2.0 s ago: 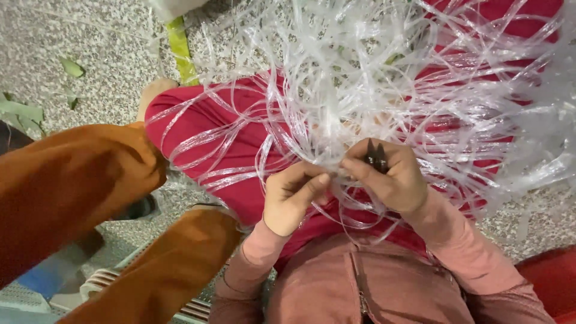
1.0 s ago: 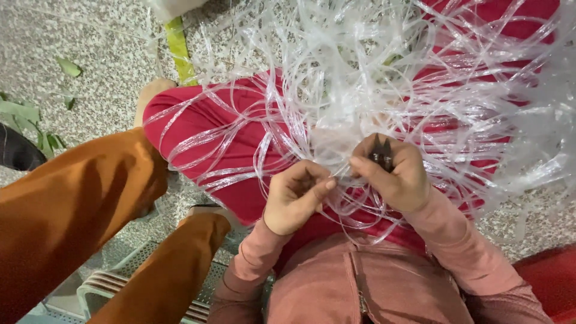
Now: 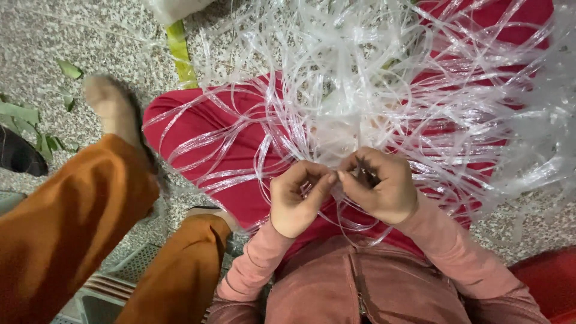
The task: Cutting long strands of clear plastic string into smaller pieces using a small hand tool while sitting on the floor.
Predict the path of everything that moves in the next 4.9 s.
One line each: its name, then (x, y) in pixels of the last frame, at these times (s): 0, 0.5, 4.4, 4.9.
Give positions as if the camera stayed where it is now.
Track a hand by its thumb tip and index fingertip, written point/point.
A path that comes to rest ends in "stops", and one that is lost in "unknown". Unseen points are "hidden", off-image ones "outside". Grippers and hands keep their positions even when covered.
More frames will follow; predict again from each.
small black thread snips: (367, 176) (386, 172) hidden hidden
large spool of clear plastic string: (176, 7) (176, 7) (215, 23) (225, 48)
strand of clear plastic string: (337, 174) (347, 178) (15, 155) (118, 183)
left hand: (338, 178)/(336, 177) (338, 185)/(338, 177) outside (88, 188)/(86, 194)
right hand: (340, 174)/(343, 174) (358, 184)/(355, 185) unknown

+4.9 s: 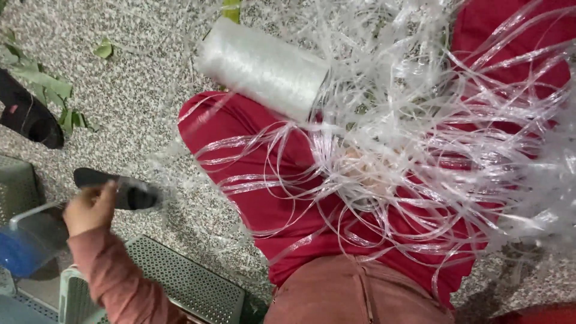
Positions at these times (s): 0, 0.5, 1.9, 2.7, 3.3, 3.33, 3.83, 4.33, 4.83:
small black thread snips: hidden hidden hidden hidden hidden hidden (393, 130) (394, 132) (379, 172)
large spool of clear plastic string: (262, 68) (268, 78) (274, 72) (274, 72) (274, 72) (274, 72) (291, 65) (223, 28) (130, 124)
strand of clear plastic string: (135, 183) hidden (285, 132) (279, 135) (341, 152) (344, 152) (360, 134) (378, 139) (340, 170)
left hand: (106, 185)/(102, 190) (266, 92)/(250, 88) (284, 138)/(296, 147) (276, 147)/(285, 161) (336, 225)/(341, 197) (332, 209)/(337, 192) (275, 34)/(272, 44) (49, 74)/outside (342, 192)/(329, 185)

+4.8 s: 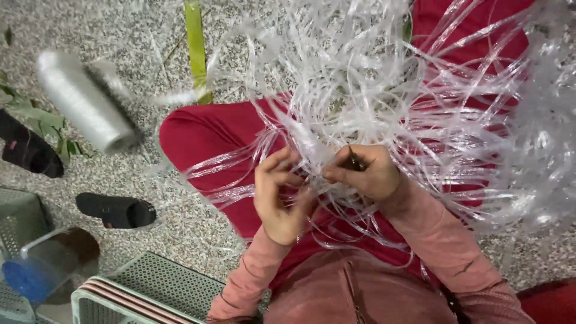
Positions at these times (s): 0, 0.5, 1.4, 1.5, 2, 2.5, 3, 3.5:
small black thread snips: (356, 160) (363, 153) (351, 159) (348, 162) (372, 175) (352, 177) (358, 172) (351, 222)
strand of clear plastic string: (315, 164) (319, 168) (319, 170) (318, 172) (324, 177) (317, 175) (324, 177) (307, 181)
left hand: (317, 184)/(303, 180) (302, 174)/(303, 173) (315, 179)/(313, 175) (319, 179)/(318, 177) (314, 184)/(305, 178) (310, 179)/(309, 170) (321, 184)/(320, 176) (308, 164)/(304, 159)
right hand: (324, 174)/(328, 171) (336, 159)/(337, 165) (327, 170)/(330, 170) (324, 173)/(327, 169) (347, 183)/(344, 180) (320, 179)/(321, 175) (338, 180)/(336, 184) (321, 230)/(324, 228)

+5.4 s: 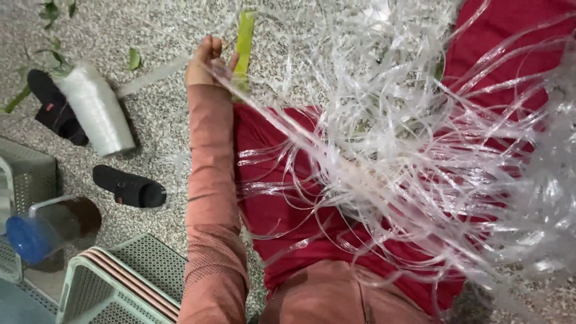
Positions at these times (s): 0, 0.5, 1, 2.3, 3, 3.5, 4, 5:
small black thread snips: hidden hidden hidden (571, 259) hidden hidden hidden (359, 203)
strand of clear plastic string: (301, 138) (301, 139) (298, 137) (339, 152) (380, 152) (359, 168) (364, 192) (361, 193)
left hand: (202, 40)/(208, 41) (156, 69)/(162, 71) (260, 100)/(275, 91) (266, 143)/(257, 99) (352, 143)/(375, 118) (344, 170)/(355, 172) (353, 189)/(359, 189) (357, 195)/(362, 197)

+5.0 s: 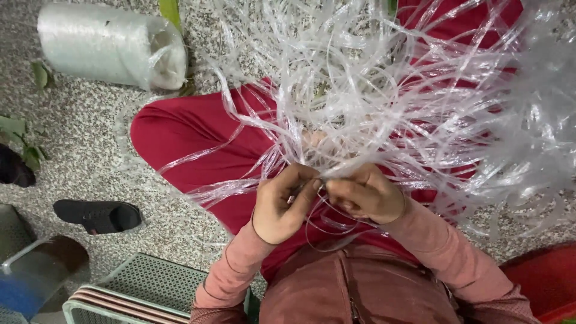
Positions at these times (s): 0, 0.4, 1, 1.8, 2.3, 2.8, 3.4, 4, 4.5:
small black thread snips: (324, 187) (324, 185) hidden hidden hidden (376, 168) (371, 178) (372, 196) (368, 201)
strand of clear plastic string: (322, 178) (322, 178) (325, 180) (329, 180) (306, 205) (322, 192) (329, 178) (323, 192) (321, 192)
left hand: (316, 182)/(322, 183) (318, 185)/(324, 183) (318, 192)/(326, 191) (333, 208)/(334, 192) (354, 249)/(360, 238) (359, 256)/(373, 249) (333, 229)/(326, 202) (322, 198)/(322, 199) (321, 196)/(324, 187)
right hand: (331, 181)/(339, 209) (333, 184)/(337, 208) (328, 185)/(344, 214) (367, 176)/(351, 188) (341, 187)/(329, 191) (345, 173)/(343, 161) (339, 195)/(342, 194) (339, 201)/(340, 202) (334, 202)/(330, 195)

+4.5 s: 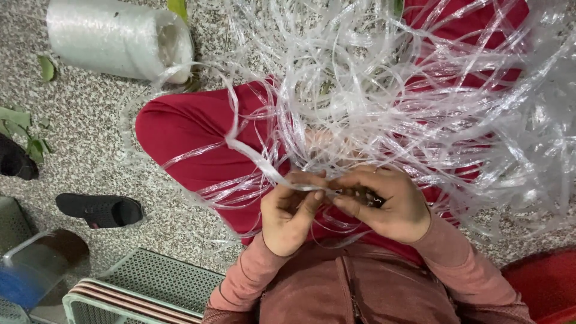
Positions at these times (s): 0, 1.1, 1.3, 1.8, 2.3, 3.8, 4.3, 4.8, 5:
small black thread snips: (371, 198) (376, 178) (375, 181) (357, 185) (370, 199) hidden hidden hidden hidden
strand of clear plastic string: (324, 189) (332, 181) (328, 183) (326, 179) (330, 191) (173, 145) (149, 163) (126, 223) hidden
left hand: (324, 192)/(327, 183) (321, 192)/(319, 181) (320, 189)/(317, 175) (330, 192)/(331, 190) (334, 201)/(324, 187) (27, 202)/(35, 194) outside (51, 214)/(39, 227) (193, 163)/(181, 152)
right hand: (337, 199)/(333, 192) (348, 183)/(346, 186) (346, 184)/(344, 187) (340, 177)/(338, 174) (341, 203)/(335, 192) unknown

